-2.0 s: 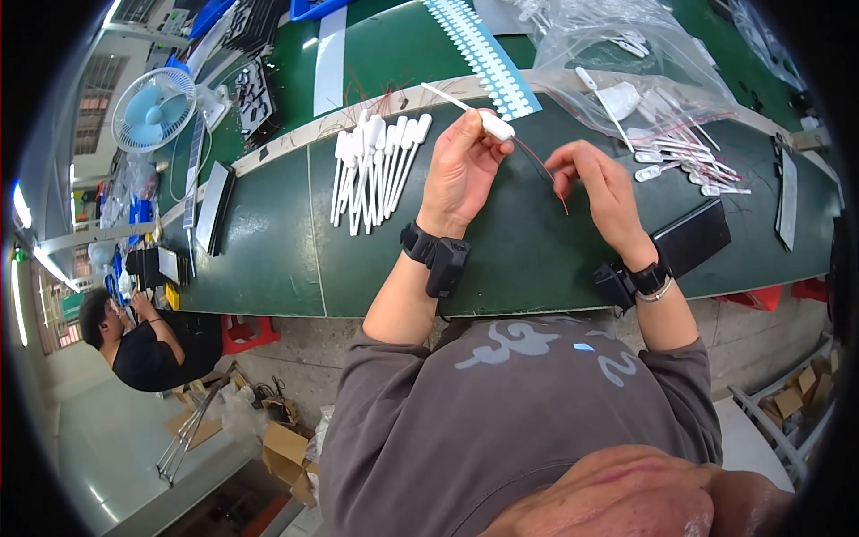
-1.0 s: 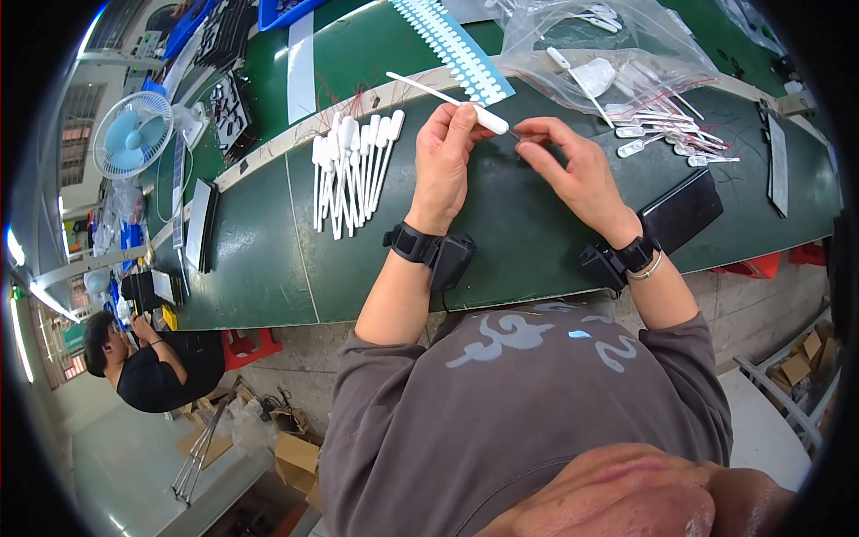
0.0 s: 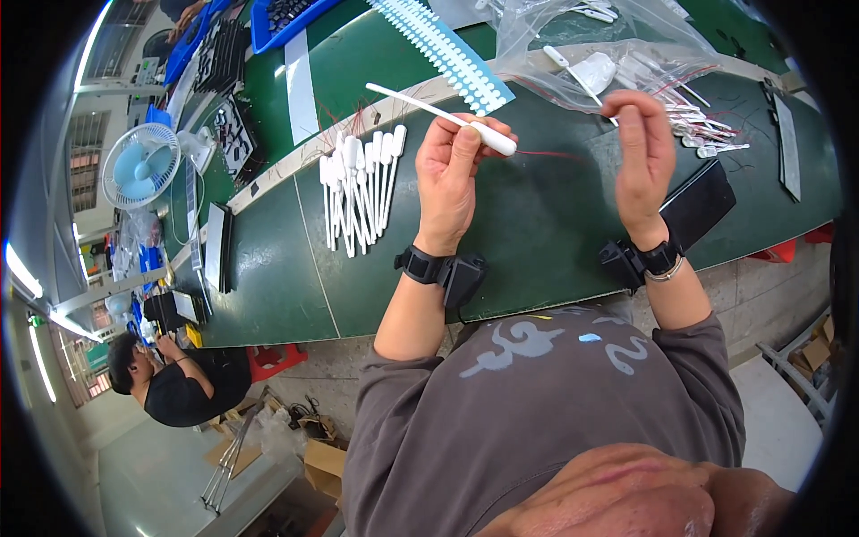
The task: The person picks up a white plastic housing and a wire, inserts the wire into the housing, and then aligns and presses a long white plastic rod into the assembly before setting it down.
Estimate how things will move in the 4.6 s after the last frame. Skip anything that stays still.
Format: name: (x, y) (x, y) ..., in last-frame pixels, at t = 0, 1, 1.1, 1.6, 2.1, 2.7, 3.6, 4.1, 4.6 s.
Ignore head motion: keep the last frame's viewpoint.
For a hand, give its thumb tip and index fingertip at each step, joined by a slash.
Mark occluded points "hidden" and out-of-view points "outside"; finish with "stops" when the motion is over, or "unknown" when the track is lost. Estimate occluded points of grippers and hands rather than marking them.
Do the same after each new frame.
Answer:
white plastic stem housing with red wire: (456, 121) (485, 142) (485, 142) (503, 148) (507, 147) (549, 116) (576, 123) (567, 121) (546, 121)
left hand: (467, 128)/(482, 123) (497, 147)/(498, 135) (497, 147)/(497, 139) (507, 148)/(508, 153) (518, 151)/(518, 154) (544, 171)/(531, 170) (541, 174)/(528, 168) (544, 176)/(530, 169) (533, 172)/(520, 172)
right hand: (619, 111)/(605, 103) (540, 168)/(537, 150) (539, 168)/(535, 152) (530, 167)/(520, 186) (541, 162)/(531, 190) (551, 145)/(524, 144) (551, 160)/(531, 151) (549, 158)/(531, 149) (540, 155)/(522, 146)

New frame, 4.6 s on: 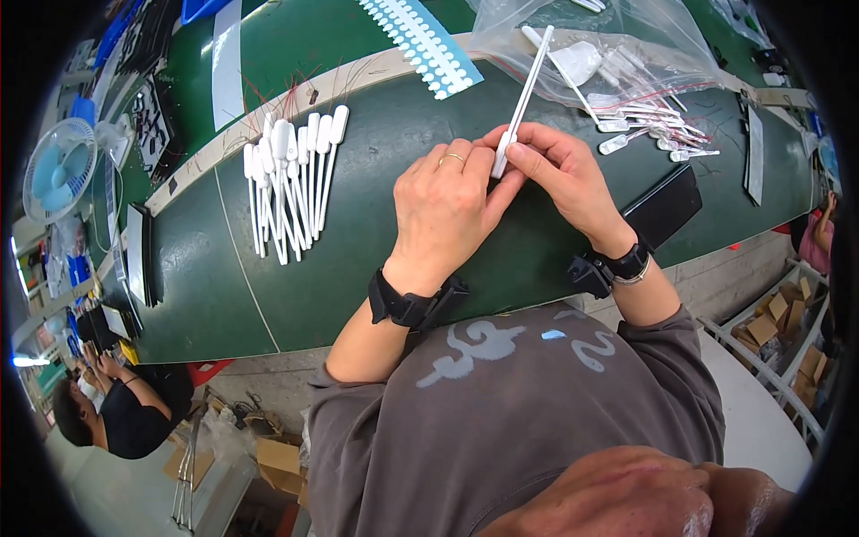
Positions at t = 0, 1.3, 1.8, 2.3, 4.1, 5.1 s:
white plastic stem housing with red wire: (519, 110) (475, 115) (328, 161) (262, 177) hidden hidden
white plastic stem housing with red wire: hidden hidden hidden hidden (756, 94) (534, 174)
left hand: (501, 167)/(485, 166) (479, 135)/(472, 112) (326, 198)/(318, 191) (256, 203)/(243, 199) (586, 113)/(594, 98) (514, 191)/(509, 188)
right hand: (514, 150)/(489, 136) (496, 163)/(491, 151) (489, 184)/(484, 150) (597, 217)/(594, 193) (760, 92)/(756, 77) (557, 168)/(542, 159)

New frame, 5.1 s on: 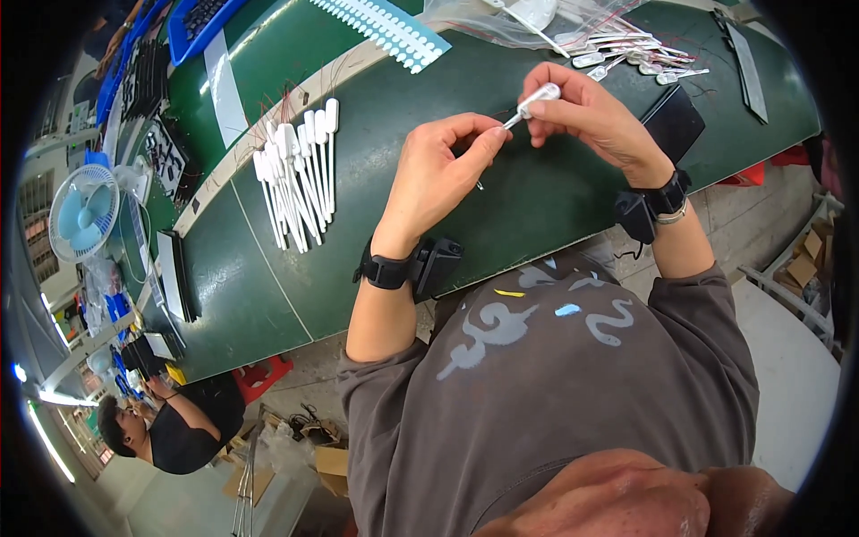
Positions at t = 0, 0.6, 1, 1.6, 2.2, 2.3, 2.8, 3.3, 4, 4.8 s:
white plastic stem housing with red wire: (517, 117) (531, 102) (527, 147) (531, 89) (521, 104) (519, 103) (512, 99) (507, 108) (502, 119) (516, 116)
left hand: (501, 136)/(499, 137) (482, 111)/(492, 102) (488, 123)/(493, 101) (485, 129)/(495, 115) (426, 91)/(424, 75) (450, 100)/(449, 86) (491, 127)/(487, 104) (488, 115)/(479, 89) (426, 85)/(462, 85) (457, 102)/(455, 86)
right hand: (535, 104)/(521, 101) (597, 114)/(570, 100) (581, 135)/(555, 132) (575, 124)/(557, 111) (579, 119)/(553, 114) (579, 117)/(553, 112) (571, 116)/(551, 111) (568, 119)/(551, 113) (564, 127)/(545, 126) (566, 121)/(556, 121)

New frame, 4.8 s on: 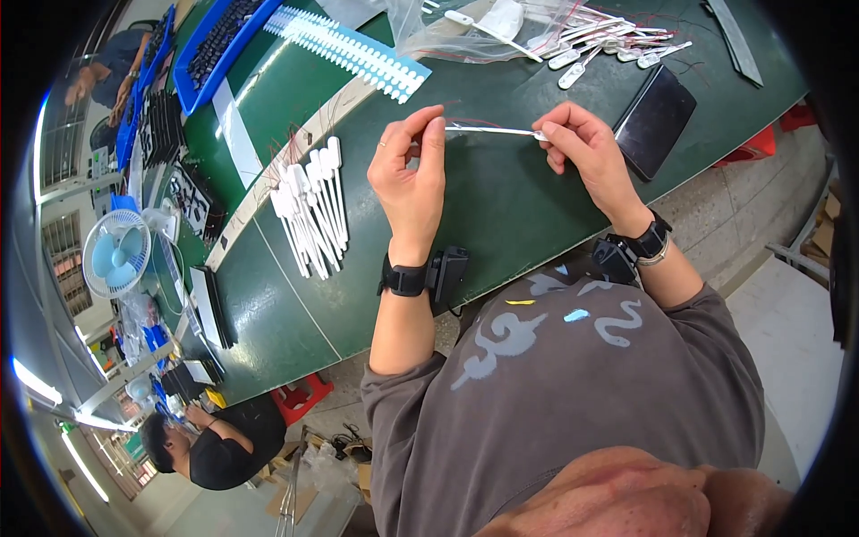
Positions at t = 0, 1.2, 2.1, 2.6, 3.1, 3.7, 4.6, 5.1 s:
white plastic stem housing with red wire: (499, 130) (504, 123) (501, 120) (517, 101) (528, 104) (532, 104) (551, 113) (548, 113)
left hand: (441, 127)/(437, 111) (490, 135)/(491, 119) (496, 142)/(497, 140) (506, 152)/(507, 142) (490, 148)/(491, 138) (494, 149)/(494, 141) (495, 155)/(503, 143) (493, 156)/(507, 140)
right hand: (549, 126)/(541, 128) (558, 117)/(543, 128) (518, 152)/(509, 141) (525, 122)/(508, 118) (533, 120)/(512, 119) (532, 119)/(515, 120) (531, 121)/(525, 125) (539, 115)/(530, 114)

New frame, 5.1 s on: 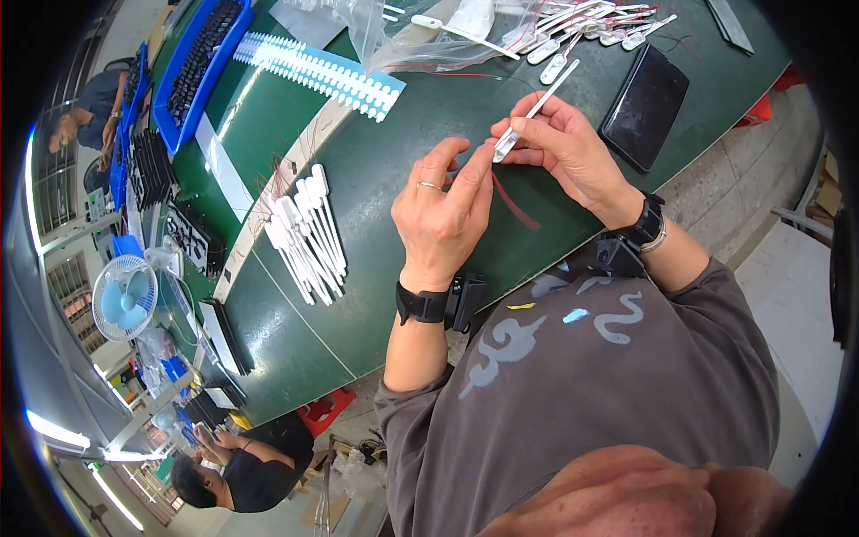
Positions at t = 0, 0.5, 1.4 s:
left hand: (478, 168)/(490, 151) (436, 150)/(426, 136) (482, 163)/(480, 155)

